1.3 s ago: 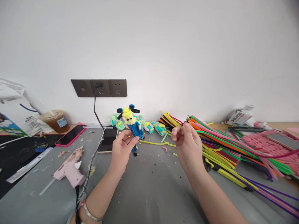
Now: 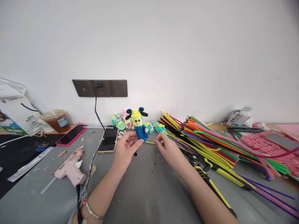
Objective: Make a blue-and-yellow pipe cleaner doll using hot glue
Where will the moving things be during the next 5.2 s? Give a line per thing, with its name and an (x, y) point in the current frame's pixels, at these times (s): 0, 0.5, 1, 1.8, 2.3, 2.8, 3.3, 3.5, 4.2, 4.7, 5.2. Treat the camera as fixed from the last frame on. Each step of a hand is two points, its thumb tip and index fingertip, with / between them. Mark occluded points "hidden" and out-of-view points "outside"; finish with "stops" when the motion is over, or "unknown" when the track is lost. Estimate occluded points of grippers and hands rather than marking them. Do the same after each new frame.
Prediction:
blue-and-yellow pipe cleaner doll: (139, 125) (146, 130) (145, 128) (148, 129) (142, 125) (132, 120) (136, 124) (138, 125) (138, 125) (144, 129) (145, 130)
small blue pipe cleaner piece: hidden hidden hidden hidden hidden (133, 150) (147, 136) (151, 135) (151, 133) (145, 138) (146, 138)
left hand: (143, 139)/(140, 136) (147, 142)/(146, 138) (146, 141)/(147, 134) (145, 142)/(145, 136) (141, 138)/(138, 132) (134, 134)/(131, 129) (137, 136)/(133, 134) (138, 137)/(132, 137) (138, 138)/(132, 138) (139, 143)/(137, 141) (140, 143)/(138, 142)
right hand: (155, 140)/(155, 144) (154, 135)/(153, 133) (150, 140)/(151, 136) (153, 137)/(151, 135) (155, 134)/(153, 132) (138, 146)/(132, 147) (147, 136)/(149, 139) (152, 133)/(151, 134) (153, 132)/(155, 138) (145, 139)/(146, 142) (146, 137)/(148, 142)

